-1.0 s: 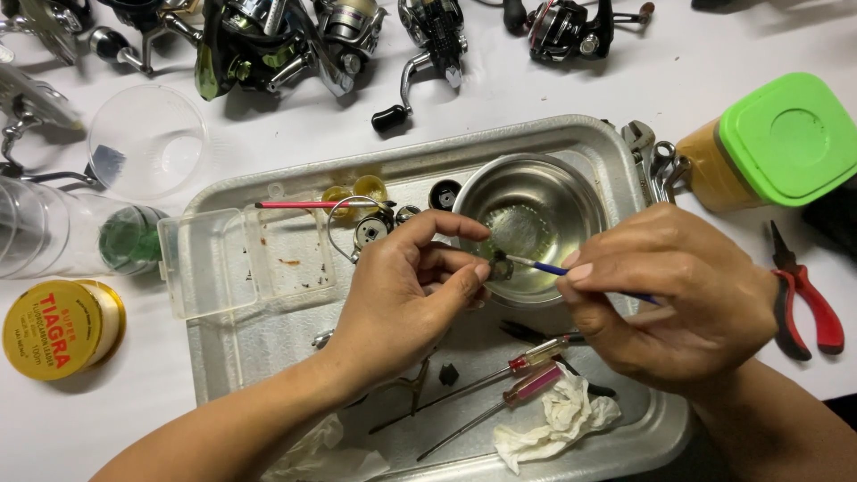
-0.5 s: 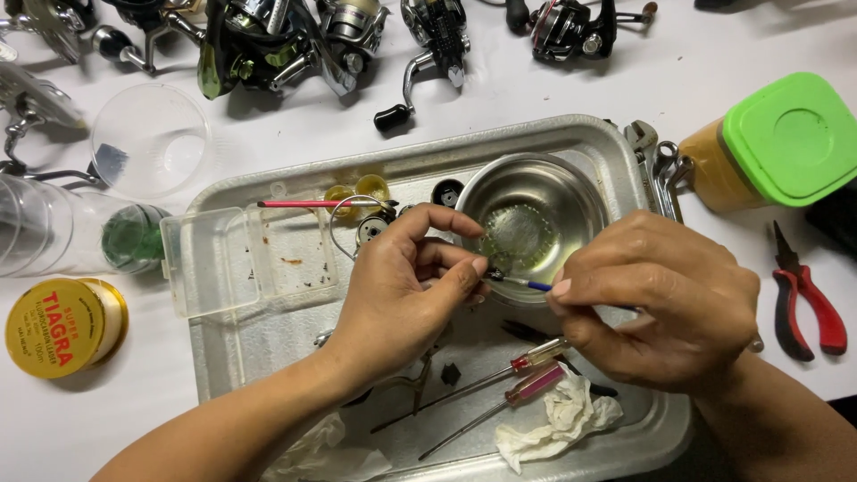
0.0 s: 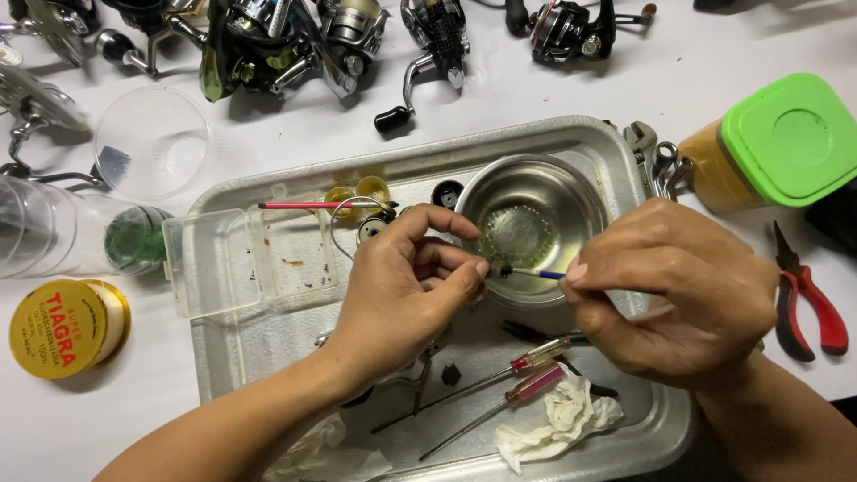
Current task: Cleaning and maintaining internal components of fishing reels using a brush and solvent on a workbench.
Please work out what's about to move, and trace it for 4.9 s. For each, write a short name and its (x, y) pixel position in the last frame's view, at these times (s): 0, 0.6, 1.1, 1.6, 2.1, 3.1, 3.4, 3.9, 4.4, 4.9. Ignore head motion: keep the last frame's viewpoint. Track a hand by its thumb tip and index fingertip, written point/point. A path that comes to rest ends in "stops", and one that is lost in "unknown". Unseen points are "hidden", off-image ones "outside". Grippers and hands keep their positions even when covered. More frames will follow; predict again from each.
blue-handled small brush: (557, 276) (591, 247) (585, 219) (575, 251) stops
crumpled stained tissue: (560, 423) (560, 423) (560, 423) (560, 423) (560, 423) (521, 366) (544, 367) (528, 413) (545, 455) outside
white tissue: (324, 457) (324, 457) (324, 457) (324, 457) (324, 457) (324, 457) (324, 457) (324, 457) (333, 460) (410, 347)
left hand: (483, 268)/(476, 243) (503, 279)/(497, 275) (486, 250)/(478, 245) (516, 267)/(518, 258) (534, 247)/(572, 230) (475, 393)/(522, 359) (484, 395)/(502, 377) (476, 417)/(511, 385) outside/(298, 466) (397, 407)/(437, 354)
right hand: (572, 293)/(574, 273) (615, 230)/(637, 232) (589, 227)/(583, 217) (607, 191)/(640, 162) (678, 156)/(700, 143) (515, 477)/(489, 435) (563, 414)/(541, 408) (523, 408)/(533, 395) (611, 436)/(576, 419) outside/(363, 450)

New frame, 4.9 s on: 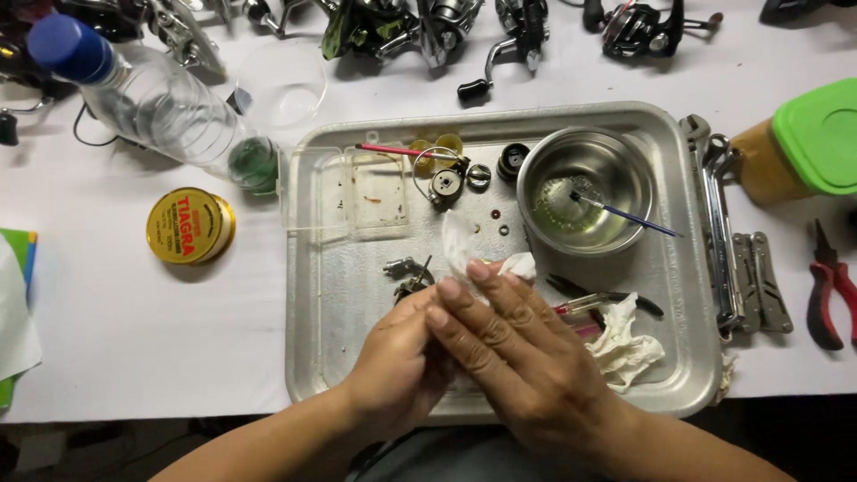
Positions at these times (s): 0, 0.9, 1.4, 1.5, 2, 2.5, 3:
white tissue: (479, 260) (586, 324) (584, 304) (551, 315) (596, 327) (468, 315) (510, 391)
left hand: (462, 307)/(497, 276) (508, 372)/(562, 351) (506, 370)/(559, 335) (506, 376)/(551, 360) (500, 400)/(556, 358) (494, 340)/(524, 334) (523, 404)/(557, 369)
right hand: (474, 362)/(444, 314) (615, 339)/(593, 326) (607, 325)/(574, 285) (590, 330)/(562, 290) (642, 339)/(614, 313) (526, 381)/(488, 343) (540, 412)/(524, 387)

